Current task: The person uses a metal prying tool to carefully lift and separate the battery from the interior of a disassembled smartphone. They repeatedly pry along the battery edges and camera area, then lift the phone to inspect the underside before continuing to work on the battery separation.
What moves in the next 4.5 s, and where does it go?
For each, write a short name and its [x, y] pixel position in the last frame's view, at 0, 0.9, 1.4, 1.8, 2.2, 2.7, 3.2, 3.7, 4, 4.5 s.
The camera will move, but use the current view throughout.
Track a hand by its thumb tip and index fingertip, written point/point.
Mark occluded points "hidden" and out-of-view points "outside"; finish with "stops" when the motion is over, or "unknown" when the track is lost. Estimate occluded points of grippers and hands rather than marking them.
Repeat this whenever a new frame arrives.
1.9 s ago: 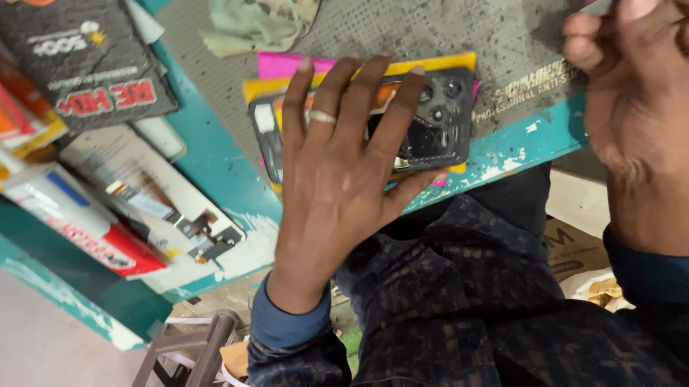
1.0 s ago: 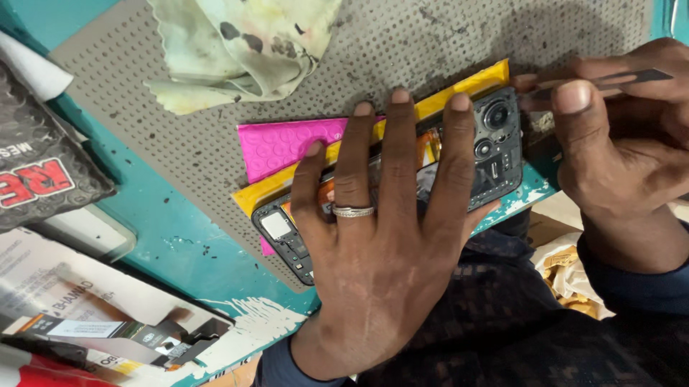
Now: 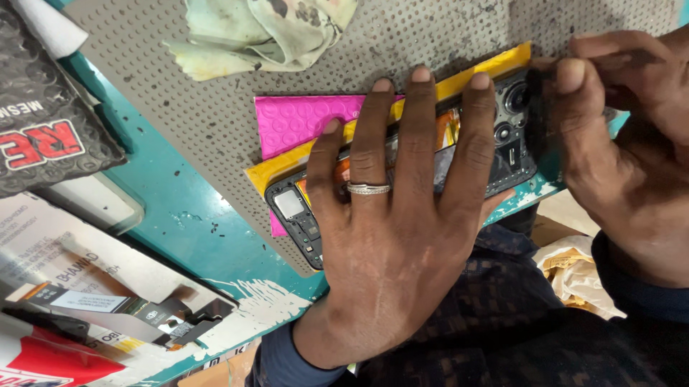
opened black smartphone: [401, 168] [404, 167] [403, 167] [405, 167] [408, 166] [407, 166] [407, 164] [417, 167] [432, 166] [445, 169]
thin metal scalpel blade: [605, 61] [656, 47] [623, 63] [625, 70] [645, 61] [639, 67] [611, 78] [600, 54] [588, 64] [588, 64]
yellow padded sleeve: [394, 111] [394, 111] [391, 111] [390, 112] [389, 111] [387, 112] [388, 110] [415, 99] [442, 90] [490, 70]
left hand: [488, 145]/[472, 77] [505, 179]/[477, 79] [495, 163]/[475, 81] [514, 177]/[476, 80] [521, 184]/[474, 83] [517, 188]/[472, 86] [518, 185]/[475, 81] [505, 200]/[521, 90] [502, 195]/[546, 92] [499, 194]/[533, 84]
right hand: [576, 94]/[577, 74] [625, 74]/[621, 57] [577, 95]/[587, 71] [576, 100]/[581, 85] [576, 74]/[582, 70] [582, 101]/[590, 85] [553, 117]/[559, 75] [564, 90]/[590, 87] [605, 32]/[597, 36] [646, 30]/[637, 40]

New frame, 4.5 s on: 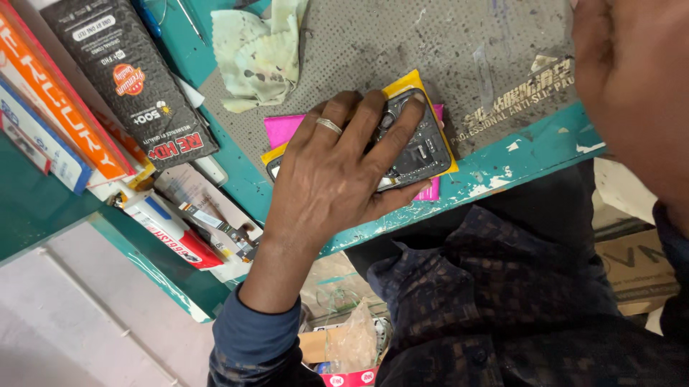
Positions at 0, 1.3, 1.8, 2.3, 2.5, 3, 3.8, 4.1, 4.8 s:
opened black smartphone: [361, 157] [346, 160] stops
long metal tweezers: hidden [505, 108] [545, 119] [518, 178] [514, 200] [500, 204] [502, 155] [497, 211] [476, 208]
yellow padded sleeve: [388, 91] [327, 124] [328, 123] [326, 124] stops
pink bubble sleeve: [284, 128] [268, 149] [268, 145] [282, 141] stops
left hand: [426, 180]/[412, 98] [390, 198]/[383, 111] [387, 193]/[398, 115] [420, 189]/[400, 114] stops
right hand: [596, 30]/[602, 38] [487, 196]/[482, 166] [514, 140]/[518, 96] [454, 150]/[491, 123] [442, 152]/[477, 138] [434, 137]/[445, 132] [440, 143]/[448, 125] [446, 150]/[447, 148] [437, 145]/[431, 145]

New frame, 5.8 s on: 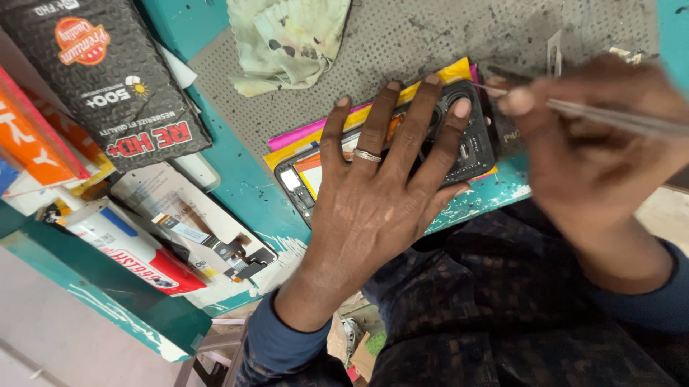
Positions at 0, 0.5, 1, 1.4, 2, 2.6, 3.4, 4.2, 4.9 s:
opened black smartphone: [384, 155] [395, 158] [412, 158] [392, 156] [387, 156] [393, 159] [338, 157] [343, 152] [344, 151]
long metal tweezers: [598, 112] [687, 47] [623, 69] [662, 63] [664, 68] [652, 24] outside outside [457, 1]
yellow padded sleeve: [357, 115] [364, 119] [425, 96] [420, 92] [420, 90] [388, 110] [326, 107] [329, 103] [330, 102]
pink bubble sleeve: [295, 135] [294, 138] [479, 122] [479, 122] [479, 122] [488, 121] [449, 140] [426, 83] [426, 83]
left hand: [466, 193]/[460, 109] [461, 178]/[466, 95] [466, 152]/[441, 114] [453, 112]/[425, 145] [457, 104]/[418, 139] [470, 177]/[406, 147] [455, 211]/[424, 147] [462, 192]/[439, 133] [467, 191]/[445, 134]
right hand: [550, 101]/[559, 93] [661, 80]/[636, 81] [573, 105]/[566, 104] [585, 107]/[593, 69] [573, 85]/[595, 60] [602, 53]/[580, 38] [527, 23]/outside [457, 29]/outside [453, 27]/outside

